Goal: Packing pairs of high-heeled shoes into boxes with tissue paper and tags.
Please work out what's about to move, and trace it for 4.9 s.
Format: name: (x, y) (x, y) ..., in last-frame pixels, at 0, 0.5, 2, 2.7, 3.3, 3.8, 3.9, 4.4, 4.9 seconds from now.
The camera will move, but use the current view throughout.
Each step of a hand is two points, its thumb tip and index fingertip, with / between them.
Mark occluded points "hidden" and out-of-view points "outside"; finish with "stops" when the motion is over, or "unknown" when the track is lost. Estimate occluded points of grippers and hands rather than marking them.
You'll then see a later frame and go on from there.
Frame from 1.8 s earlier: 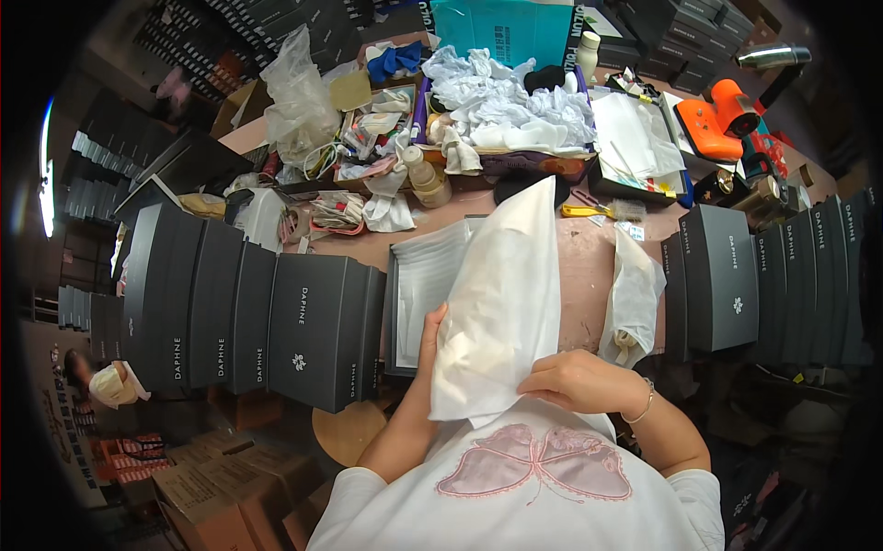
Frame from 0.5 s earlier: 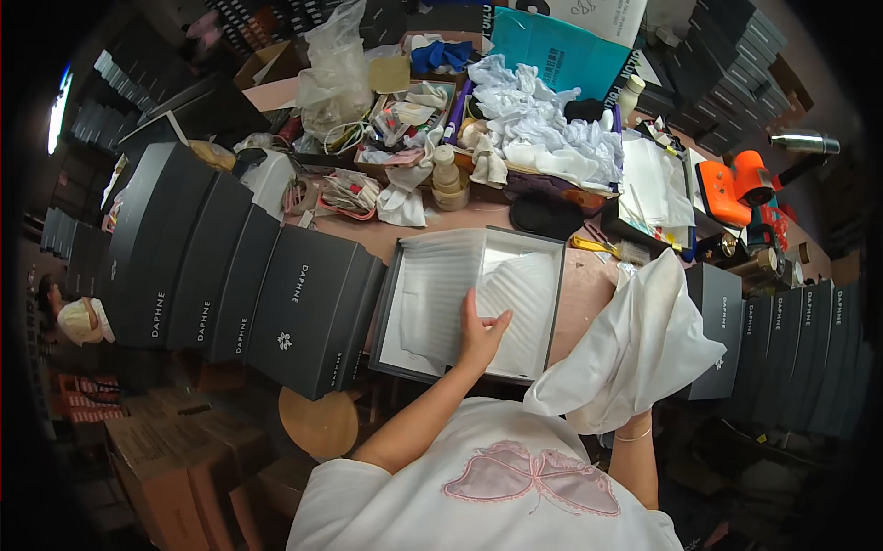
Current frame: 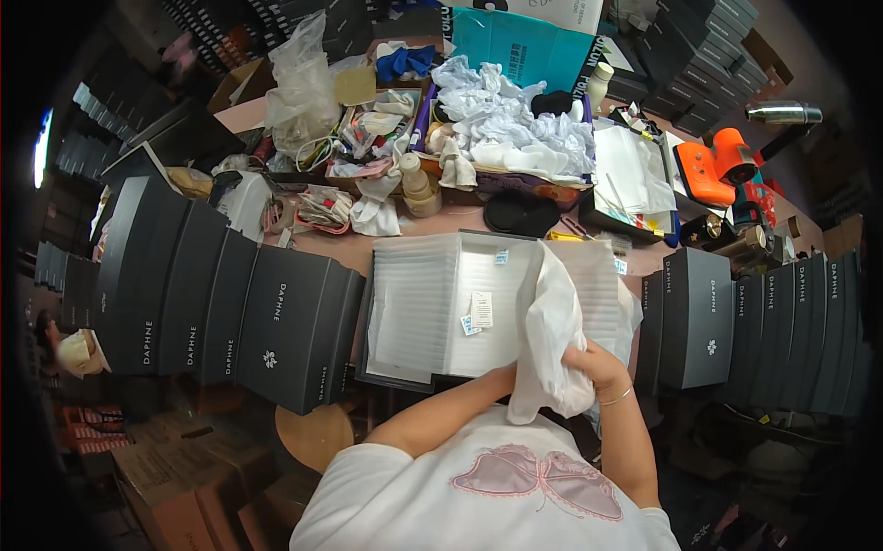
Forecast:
shoe in white dust bag: (550, 337) (621, 313) (463, 285) hidden hidden hidden hidden hidden hidden
shoe in white dust bag: (626, 314) (626, 314) (626, 314) (636, 330) (448, 324) (494, 295) (490, 291) (479, 283) (474, 290)
white ribbed foam sheet: (486, 310) (486, 310) (488, 317) (568, 325) (606, 348) (606, 348) (606, 348) (606, 348) (541, 317)
small white and blue tags: (479, 311) (497, 266) hidden hidden hidden hidden hidden hidden hidden
left hand: (565, 370)/(570, 342) (484, 295)/(492, 281) (454, 350)/(456, 335) (541, 348)/(558, 328) (439, 346)/(448, 332) (491, 295)/(472, 276) (511, 308)/(498, 289) (509, 315)/(501, 294) (506, 318)/(501, 299)
right hand: (561, 346)/(549, 334) (630, 324)/(613, 297) (487, 327)/(502, 300) (633, 341)/(633, 333) (452, 437)/(433, 424) (497, 317)/(509, 305) (500, 318)/(517, 310) (517, 380)/(550, 331) (514, 380)/(530, 331)

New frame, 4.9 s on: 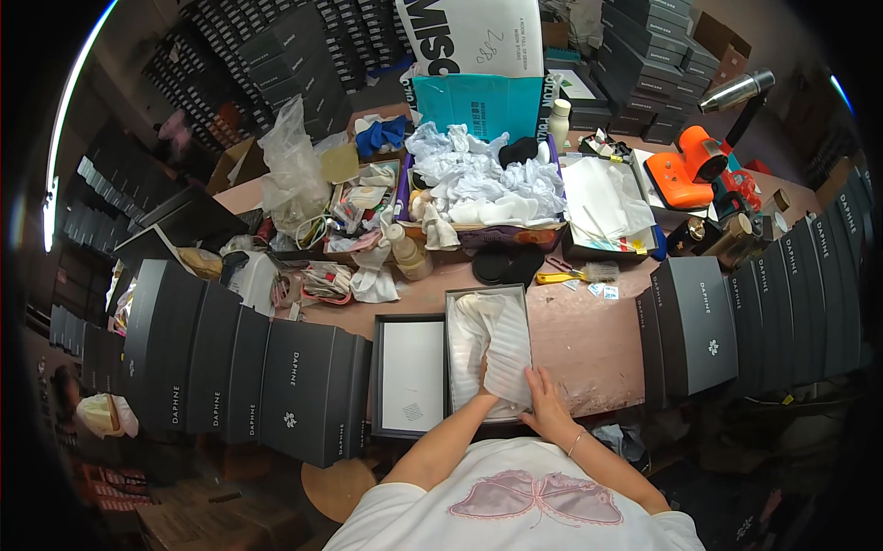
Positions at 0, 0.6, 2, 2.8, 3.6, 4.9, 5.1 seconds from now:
dark gray shoebox base: (488, 354) (488, 354) (488, 354) (488, 354) (490, 380) (704, 333) (718, 336)
gray DAPHNE shoebox lid: (410, 375) (410, 375) (415, 373) (401, 365) (487, 369) (727, 315) (740, 322)
white ribbed foam sheet: (506, 351) (488, 353) (490, 347) (490, 347) hidden hidden hidden
left hand: (512, 362)/(504, 345) (454, 366)/(450, 355) (455, 408)/(447, 409) (435, 395)/(429, 394) (460, 415)/(448, 397) (698, 322)/(673, 311) (708, 344)/(686, 324)
right hand: (521, 418)/(529, 370) (521, 410)/(512, 393) (485, 400)/(483, 372) (485, 408)/(484, 382) (525, 395)/(528, 387) (699, 429)/(697, 420) (704, 395)/(701, 386)

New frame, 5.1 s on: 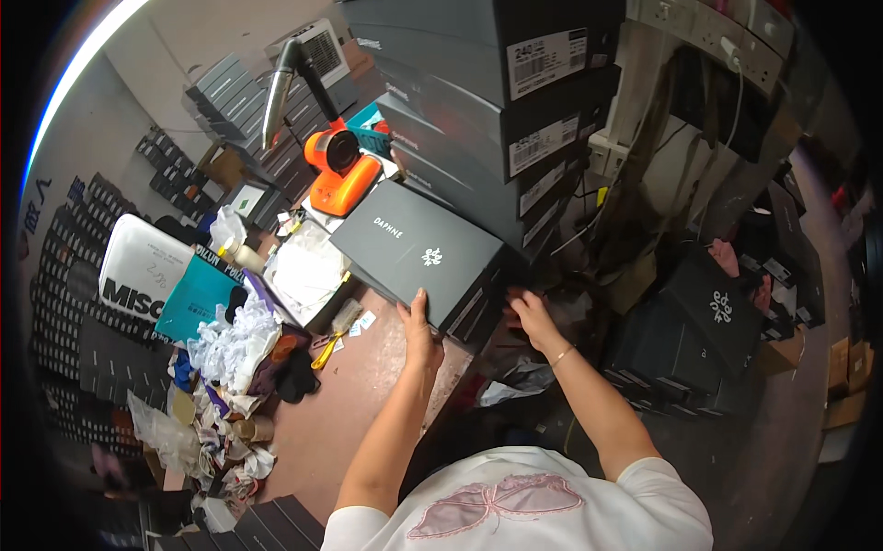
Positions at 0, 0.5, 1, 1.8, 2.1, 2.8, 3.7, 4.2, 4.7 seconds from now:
dark gray shoebox base: (426, 274) (410, 303) (399, 323) stops
gray DAPHNE shoebox lid: (417, 249) (419, 273) (415, 286) stops
dark gray shoebox base: hidden hidden (295, 545) (345, 467) (359, 487) (329, 470) stops
gray DAPHNE shoebox lid: outside outside outside (332, 460) (276, 477) (282, 535) stops
white ribbed foam sheet: hidden hidden hidden hidden hidden (297, 508) (311, 492) stops
small white and blue tags: hidden hidden hidden hidden hidden (331, 467) (333, 504) (324, 507) (311, 505)
shoe in white dust bag: hidden hidden hidden hidden hidden (349, 452) (349, 452) (356, 442) (396, 380)
left hand: (424, 290)/(412, 288) (459, 314)/(434, 313) outside (317, 484)/(335, 477) (267, 511)/(275, 499) (394, 513)/(379, 495) (329, 489)/(341, 480) (335, 490)/(336, 480) (337, 491)/(341, 483)
right hand: (512, 298)/(508, 292) (549, 279)/(527, 280) (367, 518)/(370, 517) (361, 435)/(378, 437) (338, 439)/(341, 440) outside (361, 473)/(344, 462) (377, 481)/(372, 470) (397, 394)/(396, 387)

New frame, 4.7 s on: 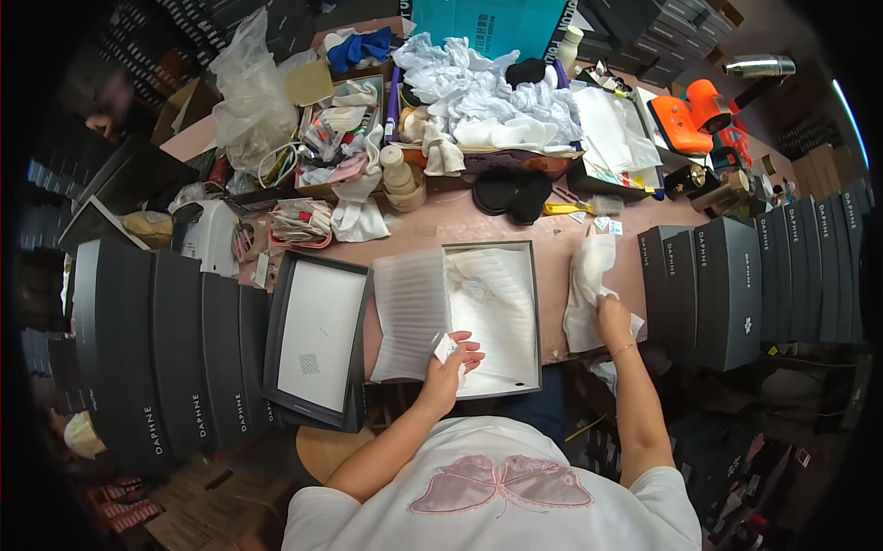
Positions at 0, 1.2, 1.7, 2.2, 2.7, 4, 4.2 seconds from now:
dark gray shoebox base: (493, 320) (489, 322) (489, 319) (478, 314) (464, 336) (442, 418) (442, 418)
white ribbed foam sheet: (413, 314) (470, 326) (469, 358) stops
small white and blue tags: (447, 350) (468, 329) stops
cream high-heeled shoe with bow: (490, 282) (490, 282) (490, 282) (490, 282) (474, 277) (442, 323) (513, 293)
white dust bag: hidden (496, 295) (496, 295) (496, 295) (477, 285) (458, 315) (496, 288)
left hand: (465, 345)/(468, 336) (535, 324)/(523, 289) (452, 308)/(439, 294) (440, 316)/(452, 299) (444, 349)/(435, 327) (366, 231)/(390, 249) (423, 179)/(444, 196)
right hand: (596, 308)/(603, 303) (508, 404)/(501, 396) (530, 325)/(534, 308) (533, 295)/(520, 294) (487, 288)/(477, 257) (484, 393)/(497, 340) (508, 384)/(516, 340)

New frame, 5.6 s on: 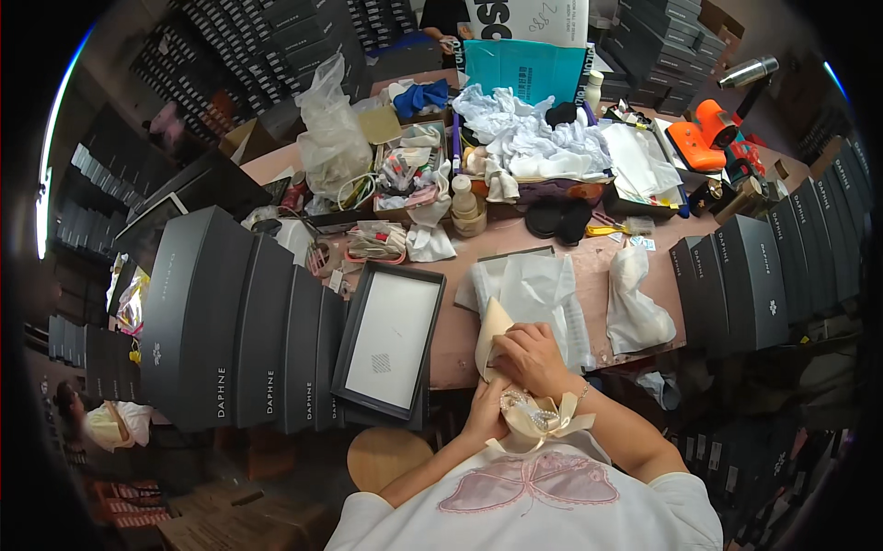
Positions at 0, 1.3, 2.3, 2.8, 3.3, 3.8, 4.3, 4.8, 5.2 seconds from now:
cream high-heeled shoe with bow: (510, 375) (480, 371) (501, 368) (503, 400) (501, 419) (495, 410) (484, 385) (494, 380) (474, 400)
white toe insert: hidden (468, 350) hidden hidden hidden hidden (500, 306) (456, 286) (447, 301)
left hand: (507, 377)/(507, 364) (455, 367)/(483, 362) (456, 349)/(488, 346) (475, 320)/(462, 310) (466, 348)/(457, 335) (482, 360)/(474, 341) (473, 379)/(470, 367) (464, 368)/(485, 367) (456, 396)/(477, 397)
right hand: (502, 363)/(497, 340) (527, 322)/(523, 306) (465, 369)/(467, 361) (453, 372)/(450, 341) (452, 399)/(447, 379) (495, 448)/(476, 418) (505, 317)/(504, 293) (519, 320)/(518, 304) (458, 303)/(456, 289)

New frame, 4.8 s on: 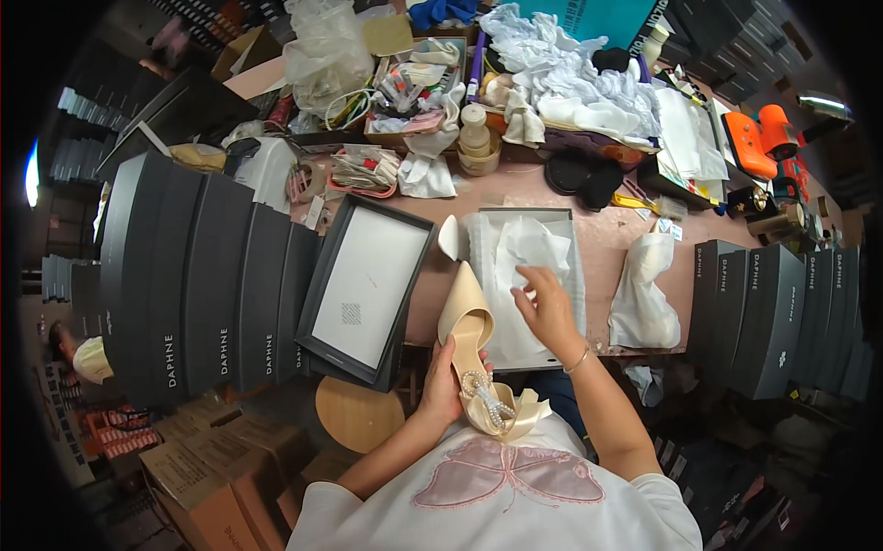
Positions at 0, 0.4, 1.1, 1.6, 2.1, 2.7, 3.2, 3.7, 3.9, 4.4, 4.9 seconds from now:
cream high-heeled shoe with bow: (475, 358) (437, 369) (424, 376) (496, 368) (471, 362) (454, 362) (469, 368) (469, 363) (461, 355) (543, 364) (553, 285)
white toe insert: (450, 238) (439, 247) (464, 333) (498, 319) (474, 322) (463, 313) (484, 309) (471, 316) (466, 309) hidden hidden
small white foam pad: hidden hidden hidden hidden (528, 249) (509, 285) (488, 329) (469, 326) (466, 315) hidden hidden
small translucent shoe insert: hidden hidden hidden hidden hidden hidden hidden (531, 277) (506, 314) (535, 309) hidden
left hand: (444, 335)/(468, 335) (430, 361)/(454, 362) (433, 351)/(451, 342) (480, 337)/(483, 320) (467, 344)/(469, 335) (449, 328)/(463, 328) (454, 324)/(482, 321) (457, 337)/(475, 338) (443, 327)/(472, 326) (521, 342)/(527, 333) (531, 334)/(515, 284)
right hand: (517, 293)/(519, 274) (452, 251)/(452, 234) (486, 331)/(477, 311) (491, 339)/(496, 332) (526, 260)/(537, 239) (517, 289)/(524, 275) (499, 344)/(500, 327) (539, 292)/(533, 268) (508, 328)/(511, 304) (525, 313)/(554, 270) (624, 313)/(633, 306)

